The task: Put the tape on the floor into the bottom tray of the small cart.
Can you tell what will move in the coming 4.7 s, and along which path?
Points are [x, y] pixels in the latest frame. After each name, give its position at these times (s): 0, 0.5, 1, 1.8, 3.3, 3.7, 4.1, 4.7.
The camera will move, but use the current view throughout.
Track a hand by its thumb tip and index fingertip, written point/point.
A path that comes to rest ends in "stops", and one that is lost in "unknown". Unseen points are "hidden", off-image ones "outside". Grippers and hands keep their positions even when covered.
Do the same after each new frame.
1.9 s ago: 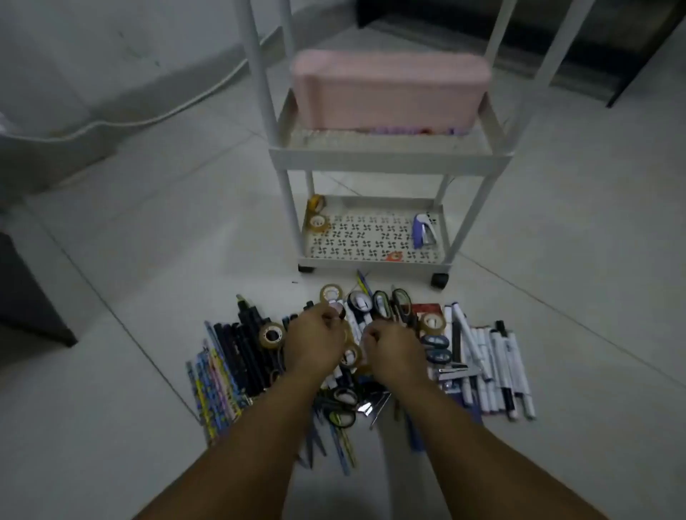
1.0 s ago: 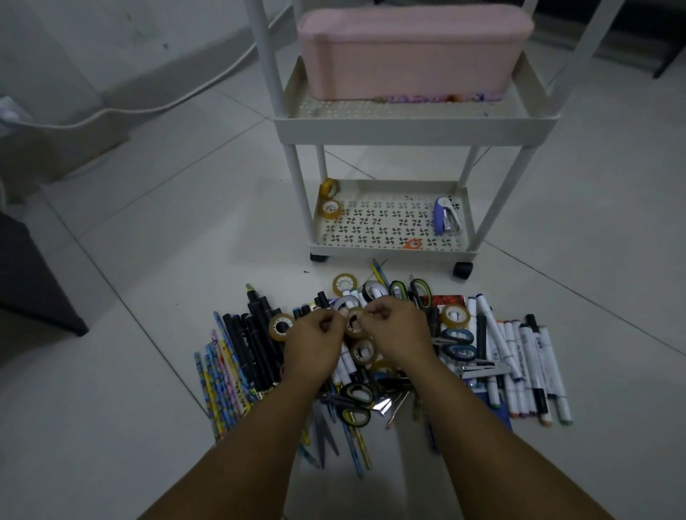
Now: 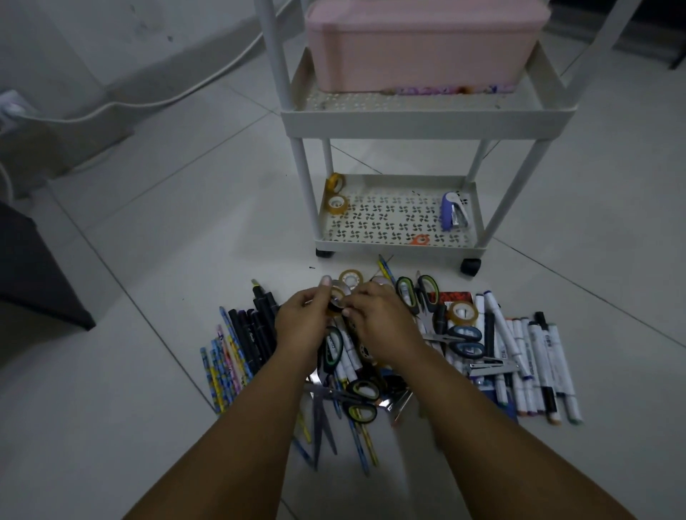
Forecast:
black tape roll: [338, 292] [322, 295] [318, 295] [318, 298] [306, 265] [322, 247] [364, 205] [355, 185]
yellow tape roll: [336, 297] [323, 300] [320, 300] [320, 302] [306, 270] [323, 253] [364, 209] [355, 191]
yellow tape roll: [357, 322] [358, 322] [367, 316] [355, 347] [338, 219] stops
yellow tape roll: [368, 348] [368, 348] [368, 348] [356, 354] [338, 225] stops
left hand: [327, 279]/[334, 292] [314, 282]/[318, 293] [311, 282]/[315, 293] [311, 282]/[314, 294] [298, 258]/[305, 265] [313, 246]/[320, 245] [320, 231]/[304, 222] [327, 246]/[312, 223]
right hand: [347, 308]/[339, 298] [373, 336]/[358, 317] [366, 339]/[370, 320] [364, 359]/[348, 324] [335, 221]/[345, 199] [330, 239]/[325, 237] [373, 197]/[374, 197] [357, 175]/[366, 187]

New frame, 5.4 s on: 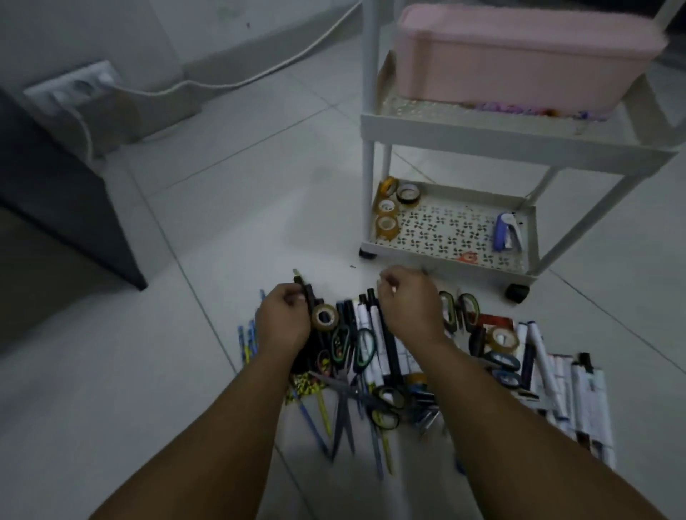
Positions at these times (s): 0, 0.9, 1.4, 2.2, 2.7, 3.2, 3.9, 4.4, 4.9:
yellow tape roll: [325, 316] [328, 302] [336, 289] [359, 280] [403, 301] [384, 298] [365, 276] [410, 228] [402, 216]
yellow tape roll: [390, 284] [390, 284] [390, 284] [369, 281] [407, 298] [389, 294] [369, 271] [413, 224] [405, 210]
yellow tape roll: [503, 339] [503, 339] [503, 339] [503, 339] [499, 330] [496, 321] [415, 219] [412, 226] [412, 226]
left hand: [299, 295]/[300, 288] [298, 295]/[304, 296] [339, 280]/[342, 285] [358, 274]/[372, 275] [405, 296]/[408, 294] [397, 290]/[383, 285] [377, 265]/[368, 258] [422, 231]/[420, 213] [418, 211]/[411, 195]
right hand: [384, 278]/[380, 280] [310, 312]/[329, 278] [354, 275]/[371, 260] [360, 284]/[370, 262] [493, 324]/[496, 310] [496, 324]/[508, 323] [415, 217]/[423, 215] [451, 243]/[452, 255] [454, 258]/[450, 265]

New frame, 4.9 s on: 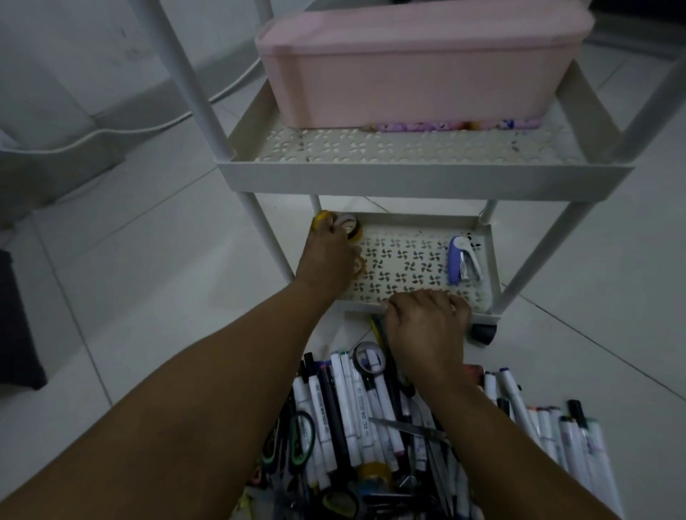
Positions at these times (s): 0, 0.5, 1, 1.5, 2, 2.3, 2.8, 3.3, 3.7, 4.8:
yellow tape roll: [336, 258] [332, 244] stops
yellow tape roll: [336, 251] [332, 236] stops
yellow tape roll: [374, 474] [374, 474] [374, 474] [366, 473] [386, 457] [395, 440] [403, 346] [339, 280] [326, 288] hidden
black tape roll: [369, 358] [369, 358] [369, 358] [369, 358] [370, 353] [370, 347] [352, 330] [295, 324] [300, 324] [315, 273]
left hand: [353, 250]/[344, 231] [353, 278]/[348, 276] [337, 408]/[339, 389] [324, 465]/[335, 455] [355, 378]/[363, 352] [368, 368]/[367, 348] [360, 354]/[351, 356] [306, 338]/[294, 337] [311, 338]/[285, 311] [296, 319]/[281, 279]
right hand: [397, 306]/[396, 313] [398, 321]/[404, 306] [411, 430]/[409, 416] [366, 481]/[371, 470] [382, 458]/[384, 445] [396, 436]/[397, 410] [406, 354]/[409, 341] [343, 296]/[345, 283] [335, 299]/[341, 307] [331, 274]/[330, 284]

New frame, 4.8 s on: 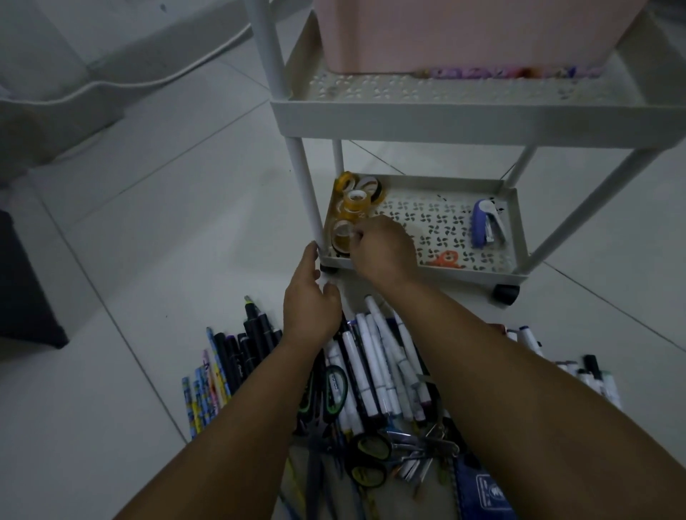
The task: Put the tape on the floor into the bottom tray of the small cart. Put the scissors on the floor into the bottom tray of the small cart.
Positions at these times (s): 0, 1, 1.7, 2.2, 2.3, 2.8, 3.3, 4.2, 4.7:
black and green scissors: [316, 479] [316, 479] [307, 465] [296, 399] [270, 382] [267, 377] [296, 348] [397, 235] [454, 238]
black and lime scissors: [362, 457] [362, 457] [362, 457] [362, 457] [362, 457] [337, 469] [387, 355] [446, 261] [483, 262]
left hand: [327, 279]/[311, 239] [291, 378]/[288, 355] [291, 407]/[276, 383] [311, 369]/[310, 382] [289, 362]/[292, 370] [279, 372]/[275, 360] [293, 351]/[287, 331] [361, 251]/[368, 255] [416, 237]/[427, 217]
right hand: [361, 235]/[358, 246] [348, 427]/[354, 422] [346, 371]/[346, 367] [354, 316]/[357, 303] [353, 339]/[353, 334] [348, 478]/[353, 476] [388, 361]/[388, 368] [461, 263]/[452, 249] [473, 310]/[472, 282]

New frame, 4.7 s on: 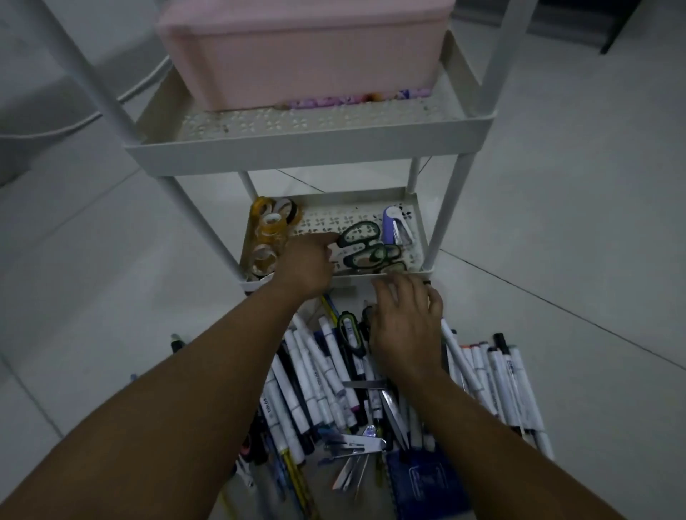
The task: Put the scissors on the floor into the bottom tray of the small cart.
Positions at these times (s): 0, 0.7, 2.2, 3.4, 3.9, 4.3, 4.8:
black and green scissors: [349, 248] [378, 255] [390, 244] stops
black and pink scissors: hidden hidden [230, 455] [310, 358] [295, 332] [277, 287] [300, 249]
black and blue scissors: [370, 384] [370, 384] [370, 384] [390, 398] [385, 329] [353, 264] [362, 266]
left hand: [324, 251]/[334, 230] [359, 257]/[372, 238] [186, 453]/[195, 434] [304, 379]/[317, 390] [291, 357]/[304, 358] [263, 308]/[265, 296] [281, 266]/[282, 252]
right hand: [385, 311]/[381, 284] [395, 323]/[393, 287] [245, 429]/[249, 429] [391, 391]/[380, 380] [391, 326]/[380, 320] [375, 267]/[360, 263] [386, 261]/[364, 261]

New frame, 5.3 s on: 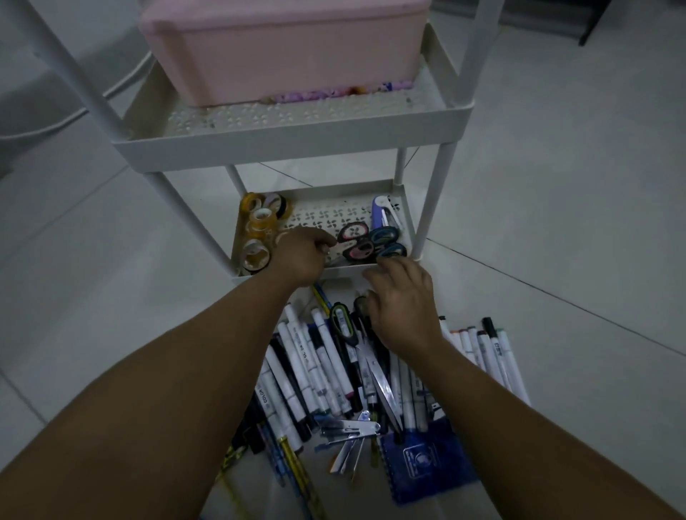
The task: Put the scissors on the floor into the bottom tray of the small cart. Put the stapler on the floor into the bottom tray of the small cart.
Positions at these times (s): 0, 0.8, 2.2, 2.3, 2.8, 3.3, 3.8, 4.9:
large black and lime scissors: [353, 331] [356, 334] [338, 278] [335, 268] [358, 212] [374, 221] [368, 227] [366, 243]
white and silver stapler: [350, 429] [350, 429] [350, 429] [350, 429] [350, 429] [350, 429] [350, 429] [328, 382]
left hand: [317, 246]/[329, 242] [305, 294]/[311, 289] [337, 338]/[338, 326] [332, 330]/[336, 321] [303, 232]/[312, 230] [330, 238]/[334, 227] [313, 246]/[314, 233] [325, 408]/[327, 388]
right hand: [374, 294]/[370, 275] [377, 329]/[376, 338] [336, 304]/[341, 304] [335, 296]/[337, 297] [364, 301]/[371, 272] [362, 302]/[371, 272] [361, 307]/[366, 281] [339, 408]/[341, 359]

